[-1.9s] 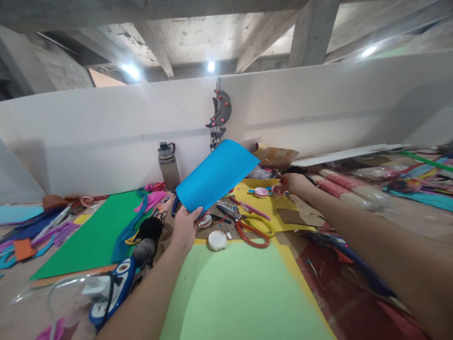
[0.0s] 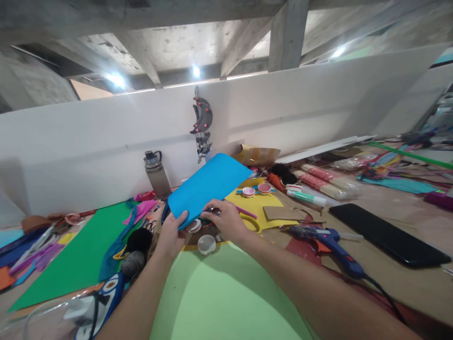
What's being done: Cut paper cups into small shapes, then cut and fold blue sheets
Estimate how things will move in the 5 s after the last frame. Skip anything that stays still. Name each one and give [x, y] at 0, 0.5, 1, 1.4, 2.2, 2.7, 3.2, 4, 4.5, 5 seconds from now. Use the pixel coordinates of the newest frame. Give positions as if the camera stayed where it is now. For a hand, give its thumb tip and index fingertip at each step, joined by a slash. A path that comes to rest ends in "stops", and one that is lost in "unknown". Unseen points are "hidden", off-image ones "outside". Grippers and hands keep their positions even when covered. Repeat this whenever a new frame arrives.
left hand: [190, 211]/[186, 201] [186, 206]/[186, 200] [189, 210]/[190, 206] [184, 208]/[186, 203] [181, 208]/[181, 208] [186, 211]/[185, 211] [177, 209]/[173, 209] [175, 209]/[170, 210] [175, 209]/[173, 208] [178, 209]/[174, 209]
right hand: [200, 212]/[202, 215] [204, 209]/[206, 211] [204, 213]/[206, 209] [212, 206]/[214, 203] [209, 203]/[208, 203] [209, 204]/[212, 205] [223, 197]/[228, 182] [226, 193]/[230, 195] stops

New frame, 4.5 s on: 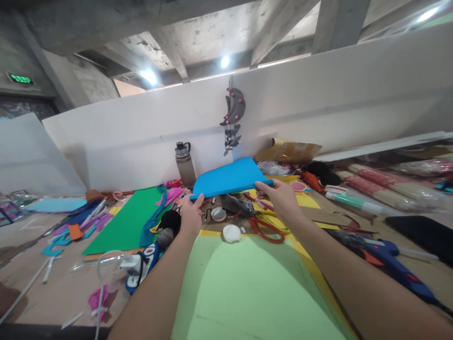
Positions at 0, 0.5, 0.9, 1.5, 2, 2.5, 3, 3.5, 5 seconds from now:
blue paper sheet: [231, 179] [232, 180] [231, 179] [230, 180] [230, 180] [231, 180] [229, 179] [214, 190] [218, 191]
left hand: [205, 194]/[201, 193] [207, 194]/[202, 194] [207, 194]/[203, 194] [204, 193]/[201, 192] [206, 194]/[201, 194] [206, 194]/[201, 193] [204, 193]/[196, 192] [236, 202]/[232, 201] [228, 200]/[226, 205]
right hand: [254, 182]/[259, 186] [253, 184]/[263, 186] [256, 182]/[265, 186] [252, 187]/[258, 188] [251, 186]/[260, 187] [254, 184]/[269, 182] [256, 183]/[263, 179] [238, 195]/[244, 192] [236, 201]/[242, 203]

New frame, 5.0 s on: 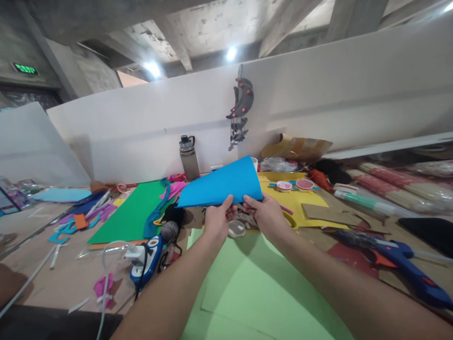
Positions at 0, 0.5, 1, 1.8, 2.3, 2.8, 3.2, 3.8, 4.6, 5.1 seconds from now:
blue paper sheet: [223, 185] [219, 189] [229, 182] [239, 179] [239, 179] [250, 177] [251, 178] [254, 176] [244, 180] [243, 179]
left hand: [234, 195]/[230, 199] [234, 193]/[231, 198] [235, 193]/[234, 198] [232, 192]/[229, 195] [226, 189]/[224, 194] [229, 191]/[226, 192] [224, 190]/[215, 182] [223, 188]/[222, 193] [232, 193]/[227, 196] [237, 193]/[233, 197]
right hand: [241, 196]/[248, 197] [235, 197]/[237, 199] [244, 192]/[250, 200] [244, 193]/[251, 197] [244, 193]/[248, 200] [247, 191]/[251, 197] [249, 192]/[251, 196] [247, 190]/[252, 198] [241, 195]/[243, 202] [242, 195]/[243, 201]

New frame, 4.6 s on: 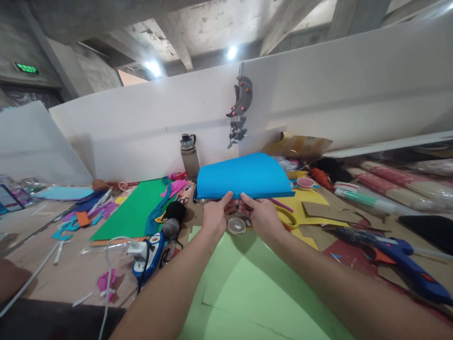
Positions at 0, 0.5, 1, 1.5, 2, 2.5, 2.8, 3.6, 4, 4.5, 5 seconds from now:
blue paper sheet: [244, 178] [243, 177] [256, 174] [258, 175] [259, 176] [271, 170] [259, 176] [240, 173] [232, 181] [226, 180] [230, 183]
left hand: [233, 190]/[228, 194] [237, 190]/[233, 194] [232, 189]/[232, 194] [225, 186]/[231, 195] [229, 187]/[229, 201] [213, 179]/[222, 189] [231, 189]/[228, 196] [220, 184]/[220, 187] [231, 192]/[230, 195] [229, 190]/[224, 195] [239, 196]/[236, 201]
right hand: [241, 193]/[243, 200] [242, 192]/[243, 198] [244, 189]/[251, 201] [244, 189]/[250, 205] [232, 197]/[235, 202] [249, 188]/[256, 197] [241, 191]/[245, 201] [264, 177]/[266, 186] [236, 196]/[238, 200] [246, 189]/[251, 197] [237, 196]/[241, 203]

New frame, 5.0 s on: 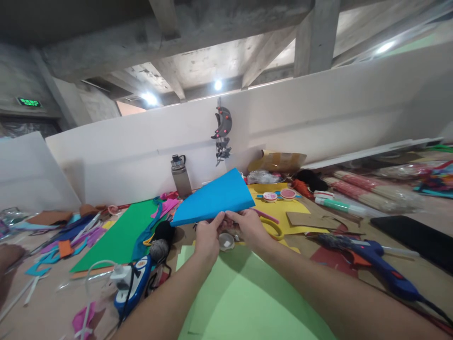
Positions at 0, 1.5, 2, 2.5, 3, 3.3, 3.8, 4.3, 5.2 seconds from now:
left hand: [224, 211]/[223, 216] [200, 203]/[206, 210] [191, 200]/[195, 205] [201, 201]/[206, 207] [212, 204]/[214, 211] [219, 209]/[216, 211] [225, 213]/[221, 215] [222, 211]/[215, 212] [221, 210]/[217, 211]
right hand: [222, 211]/[228, 218] [229, 209]/[235, 214] [231, 206]/[234, 213] [231, 203]/[237, 211] [226, 208]/[234, 215] [225, 210]/[232, 218] [223, 217]/[230, 218] [226, 212]/[234, 216] [227, 207]/[232, 211]

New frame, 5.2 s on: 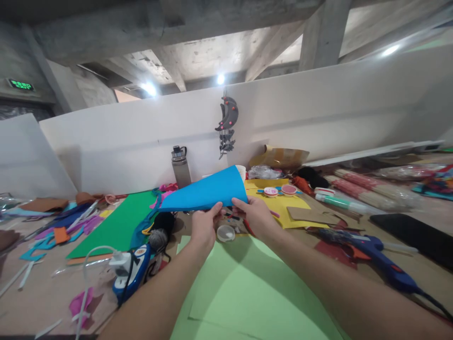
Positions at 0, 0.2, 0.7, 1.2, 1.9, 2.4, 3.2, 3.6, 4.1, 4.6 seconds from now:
blue paper sheet: [210, 192] [212, 189] [220, 184] [220, 185] [213, 185] [215, 187] [193, 187] [188, 191] stops
left hand: [224, 201]/[218, 202] [219, 199]/[216, 202] [203, 191]/[200, 195] [213, 197]/[212, 200] [211, 196]/[212, 197] [214, 197]/[214, 198] [202, 190]/[200, 193] [200, 196]/[199, 197] [199, 197]/[198, 198] unknown
right hand: [230, 198]/[234, 203] [231, 198]/[238, 203] [237, 192]/[245, 200] [233, 197]/[240, 201] [234, 195]/[236, 200] [235, 194]/[238, 201] [228, 201]/[230, 203] [220, 223]/[217, 224] [201, 259]/[198, 262] [211, 224]/[208, 227]

